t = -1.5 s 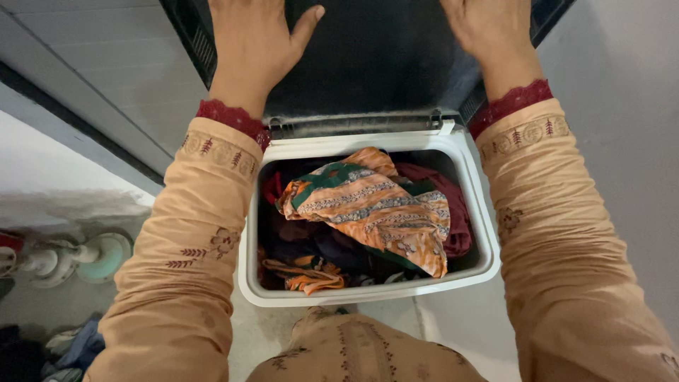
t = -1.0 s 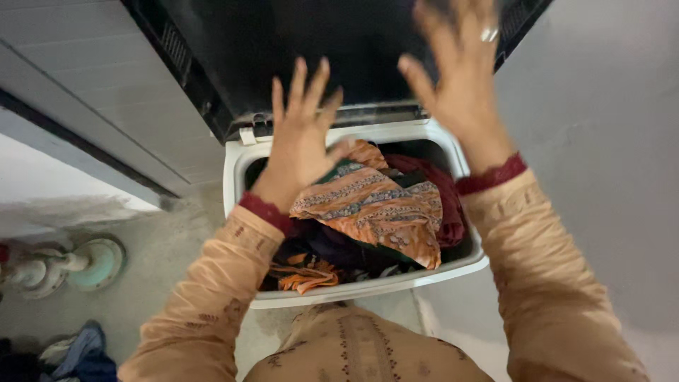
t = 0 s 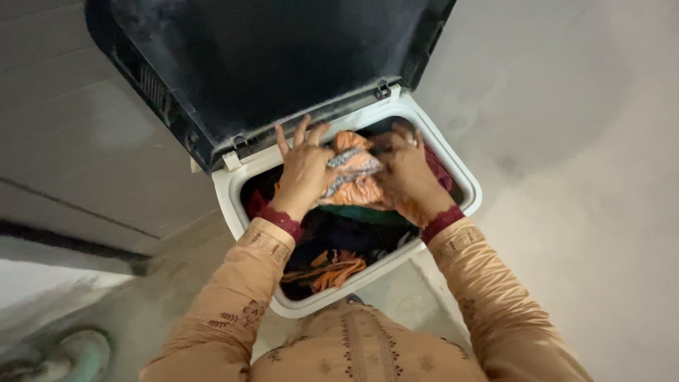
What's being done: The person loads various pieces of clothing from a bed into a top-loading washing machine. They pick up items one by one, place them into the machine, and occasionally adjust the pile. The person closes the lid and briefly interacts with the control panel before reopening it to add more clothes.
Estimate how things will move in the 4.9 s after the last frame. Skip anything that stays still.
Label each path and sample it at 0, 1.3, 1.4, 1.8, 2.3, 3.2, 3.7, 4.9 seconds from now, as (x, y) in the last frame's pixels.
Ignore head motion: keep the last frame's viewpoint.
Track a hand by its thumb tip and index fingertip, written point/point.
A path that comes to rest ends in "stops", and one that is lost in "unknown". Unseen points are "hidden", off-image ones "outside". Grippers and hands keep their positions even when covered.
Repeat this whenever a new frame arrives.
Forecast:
orange patterned garment with green trim: (355, 178) hidden hidden outside outside outside outside outside
left hand: (344, 175)/(338, 167) outside unknown

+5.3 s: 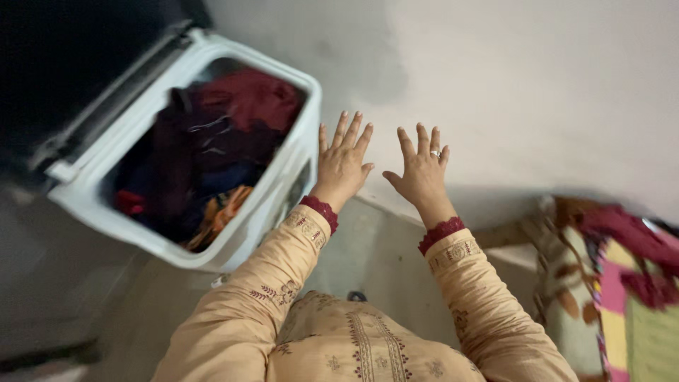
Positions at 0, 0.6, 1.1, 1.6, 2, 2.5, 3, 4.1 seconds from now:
dark purple garment: (196, 138) (196, 138) (196, 138) (186, 137) (162, 89) (151, 24) (213, 38) (659, 191)
left hand: (372, 167)/(371, 126) (243, 157)/(231, 126) (186, 177)/(163, 167) (157, 154)/(154, 154) (92, 63)/(83, 58) outside unknown
right hand: (385, 176)/(402, 129) (287, 156)/(273, 108) (234, 156)/(211, 114) (228, 139)/(221, 128) (209, 87)/(200, 76) (201, 121)/(209, 45) (250, 70)/(253, 60) outside

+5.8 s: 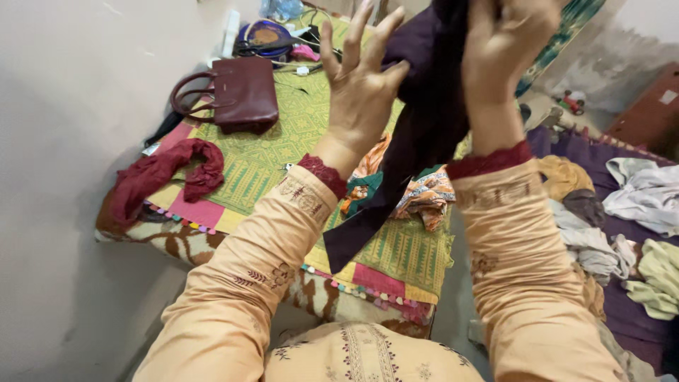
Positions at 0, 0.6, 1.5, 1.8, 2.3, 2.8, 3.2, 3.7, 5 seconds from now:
dark purple garment: (426, 95) (361, 188) (370, 179) stops
left hand: (399, 73)/(402, 76) (353, 179)/(356, 164) (291, 191)/(276, 155) (188, 233)/(151, 201) outside outside unknown
right hand: (469, 10)/(481, 19) (378, 172)/(382, 163) (304, 178)/(306, 138) (203, 228)/(183, 178) outside outside outside outside unknown

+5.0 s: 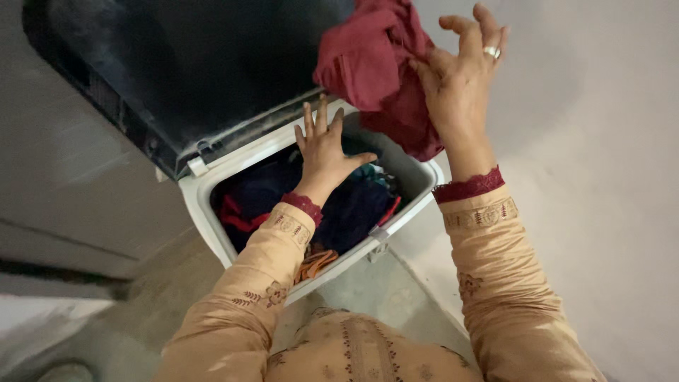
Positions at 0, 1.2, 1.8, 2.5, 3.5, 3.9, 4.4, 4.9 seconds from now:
maroon garment: (384, 72) outside outside outside outside outside stops
left hand: (373, 159)/(341, 109) (651, 369)/(654, 364) outside outside outside outside outside outside
right hand: (419, 66)/(426, 65) outside outside outside outside outside outside outside

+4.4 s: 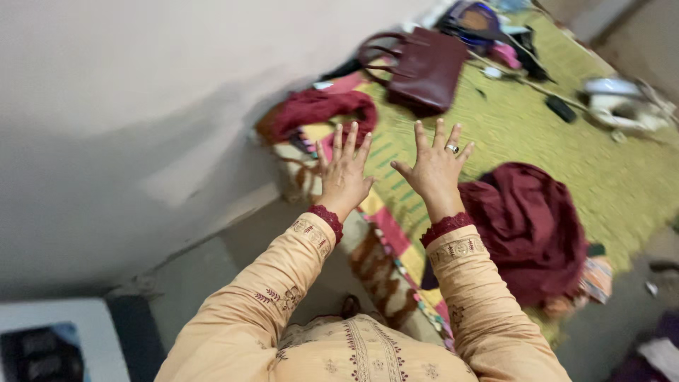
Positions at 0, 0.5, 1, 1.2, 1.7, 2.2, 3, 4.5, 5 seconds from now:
navy garment with red trim: outside outside outside outside outside outside outside outside (219, 171)
left hand: (373, 181)/(369, 135) (190, 213)/(152, 169) outside outside outside outside outside outside (213, 180)/(187, 136)
right hand: (391, 165)/(419, 122) (209, 190)/(210, 133) (2, 280)/outside outside outside outside outside outside (210, 123)/(191, 108)

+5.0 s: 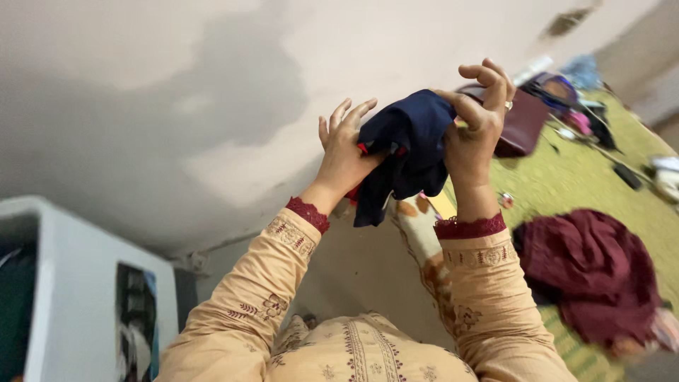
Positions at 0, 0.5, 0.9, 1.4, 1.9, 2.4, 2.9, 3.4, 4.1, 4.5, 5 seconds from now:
navy garment with red trim: (403, 146) (520, 178) (605, 229) outside (604, 255) (583, 244) (583, 244) (583, 244) hidden hidden hidden
left hand: (389, 154)/(381, 118) (489, 175)/(493, 164) (574, 203)/(582, 195) (668, 190)/outside (580, 248)/(612, 221) (560, 248)/(590, 215) (487, 199)/(492, 157) (319, 189)/(302, 147) (83, 268)/(11, 240) outside (12, 370)/outside
right hand: (431, 106)/(431, 93) (574, 160)/(582, 153) outside outside (627, 284)/(645, 246) (583, 260)/(618, 221) (497, 212)/(515, 157) (349, 198)/(336, 139) (138, 258)/(66, 213) (28, 291)/outside (18, 318)/outside

